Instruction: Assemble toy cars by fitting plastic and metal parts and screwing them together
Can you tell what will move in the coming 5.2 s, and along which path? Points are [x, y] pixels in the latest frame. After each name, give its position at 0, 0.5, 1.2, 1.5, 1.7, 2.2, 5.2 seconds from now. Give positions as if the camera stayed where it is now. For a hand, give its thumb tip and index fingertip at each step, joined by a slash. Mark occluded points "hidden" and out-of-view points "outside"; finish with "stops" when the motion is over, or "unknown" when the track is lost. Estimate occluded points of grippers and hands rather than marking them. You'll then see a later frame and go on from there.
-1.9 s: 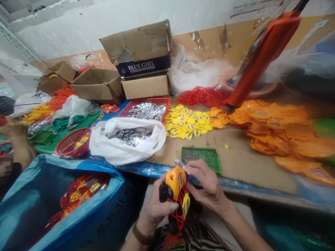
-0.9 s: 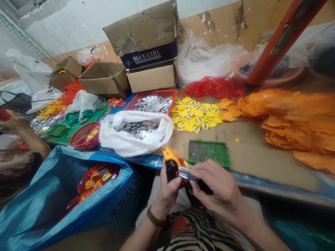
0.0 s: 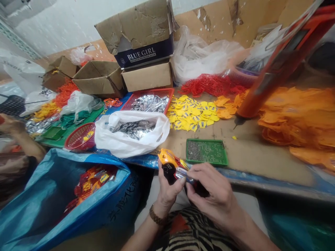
orange, red and black toy car: [181, 173] [181, 174] [181, 172] [183, 173] [184, 172] [182, 171] [187, 170]
left hand: [185, 175]/[170, 157] [185, 178]/[170, 156] [184, 171]/[172, 157] [185, 173]/[171, 157] [187, 173]/[173, 158] [182, 166]/[177, 160] unknown
right hand: [193, 180]/[187, 179] [192, 181]/[186, 180] [192, 180]/[186, 180] [193, 180]/[188, 178] [193, 180]/[189, 178] [191, 178]/[190, 180] [195, 181]/[197, 181]

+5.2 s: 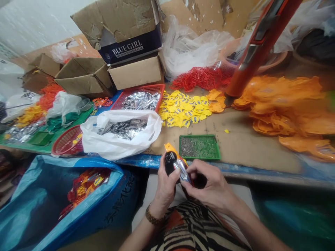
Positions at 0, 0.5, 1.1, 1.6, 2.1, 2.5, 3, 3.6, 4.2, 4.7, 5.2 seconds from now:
orange, red and black toy car: [179, 168] [180, 170] [181, 171] [183, 172] [184, 174] [185, 174] [182, 177] [185, 183] [186, 194] [187, 194] [190, 193]
chrome side trim piece: [181, 171] [181, 172] [184, 174] [189, 180] [190, 182] [190, 183] [186, 184] [186, 185] [188, 192] stops
right hand: [187, 178]/[189, 179] [189, 182]/[190, 182] [189, 175]/[189, 160] [188, 183]/[188, 169] [190, 185]/[190, 172] [188, 186]/[190, 172] [183, 182]/[187, 170] [193, 174]/[191, 162] [203, 183]/[200, 183] [201, 182]/[198, 179] [201, 182]/[198, 178]

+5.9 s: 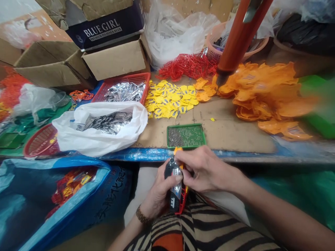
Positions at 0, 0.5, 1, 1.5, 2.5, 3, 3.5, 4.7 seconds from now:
orange, red and black toy car: [176, 183] [175, 184] [178, 182] [176, 177] [174, 173] [175, 172] [176, 171] [176, 162]
chrome side trim piece: [177, 182] [175, 182] [179, 183] [178, 177] [176, 172] [176, 175] [177, 177] [179, 163]
orange electric screwdriver: [243, 33] [243, 33] [243, 33] [243, 33] [243, 33] [243, 33] [263, 15] [223, 82]
left hand: [181, 175]/[180, 163] [180, 174]/[182, 167] [182, 178]/[178, 156] [177, 174]/[179, 159] [174, 172]/[170, 155] unknown
right hand: [188, 171]/[187, 169] [188, 172]/[183, 173] [188, 173]/[181, 170] [185, 178]/[178, 165] [189, 176]/[184, 163] [258, 69]/[283, 38] [224, 69]/[255, 27] [193, 107]/[200, 101]

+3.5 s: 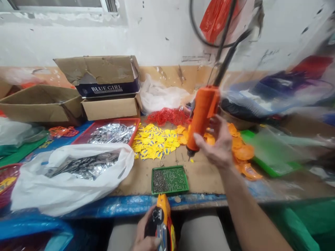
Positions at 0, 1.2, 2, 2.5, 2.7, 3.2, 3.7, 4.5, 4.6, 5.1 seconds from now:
orange, red and black toy car: [162, 227] [162, 213] [162, 214] [162, 214] [163, 215] [164, 216] [165, 214] [168, 213] stops
chrome side trim piece: [162, 236] [164, 214] [165, 214] [165, 214] [166, 214] [167, 214] [169, 212] [172, 212] stops
orange electric screwdriver: [202, 119] [191, 146] [191, 147] [193, 148] [191, 149] [194, 149] [200, 175] [195, 178] [194, 179] [200, 185]
left hand: [155, 236]/[157, 206] [163, 208]/[159, 190] [163, 208]/[159, 190] [163, 208]/[159, 191] [164, 209]/[159, 191] [164, 208]/[159, 191] [167, 207]/[162, 190] [170, 208]/[162, 189] stops
right hand: [192, 133]/[203, 115] [175, 156]/[180, 151] [173, 159]/[179, 147] [174, 160]/[180, 149] [173, 159]/[179, 150] [174, 158]/[182, 149] [191, 168]/[196, 170] [179, 178]/[184, 169] [180, 179]/[185, 166] [178, 186]/[184, 171]

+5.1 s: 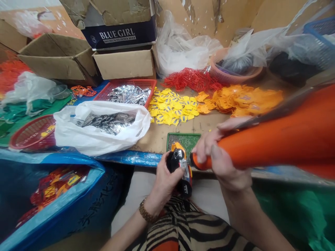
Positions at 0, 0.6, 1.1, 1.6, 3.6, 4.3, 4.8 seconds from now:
orange, red and black toy car: [181, 170] [176, 178] [180, 198] [179, 196] [179, 189] [175, 174] [177, 174]
chrome side trim piece: [185, 169] [179, 180] [179, 201] [179, 199] [180, 189] [177, 171] [180, 172]
orange electric screwdriver: [275, 139] [288, 127] [251, 110] [244, 111] [238, 115] [267, 108] [298, 150]
left hand: [185, 166]/[176, 152] [177, 172]/[168, 156] [179, 207]/[185, 175] [177, 210]/[184, 173] [176, 199]/[180, 169] [177, 177]/[169, 159] [179, 181]/[172, 156]
right hand: [205, 146]/[219, 129] [233, 132]/[243, 122] [203, 127]/[211, 126] [205, 124]/[212, 119] [200, 128]/[210, 117] [211, 127]/[222, 122] [261, 152]/[265, 159]

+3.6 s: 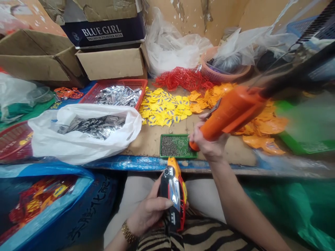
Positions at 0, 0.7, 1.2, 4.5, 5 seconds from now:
orange, red and black toy car: [174, 194] [169, 177] [170, 178] [169, 182] [153, 177]
chrome side trim piece: [174, 193] [171, 175] [173, 176] hidden hidden
orange electric screwdriver: [229, 115] [255, 108] [286, 153] hidden [279, 62]
left hand: [170, 205]/[174, 172] [170, 181]/[162, 162] [172, 186]/[165, 159] [161, 180]/[183, 173] [144, 170]/[164, 166]
right hand: [192, 130]/[202, 118] [202, 129]/[213, 123] [251, 161]/[256, 166] unknown

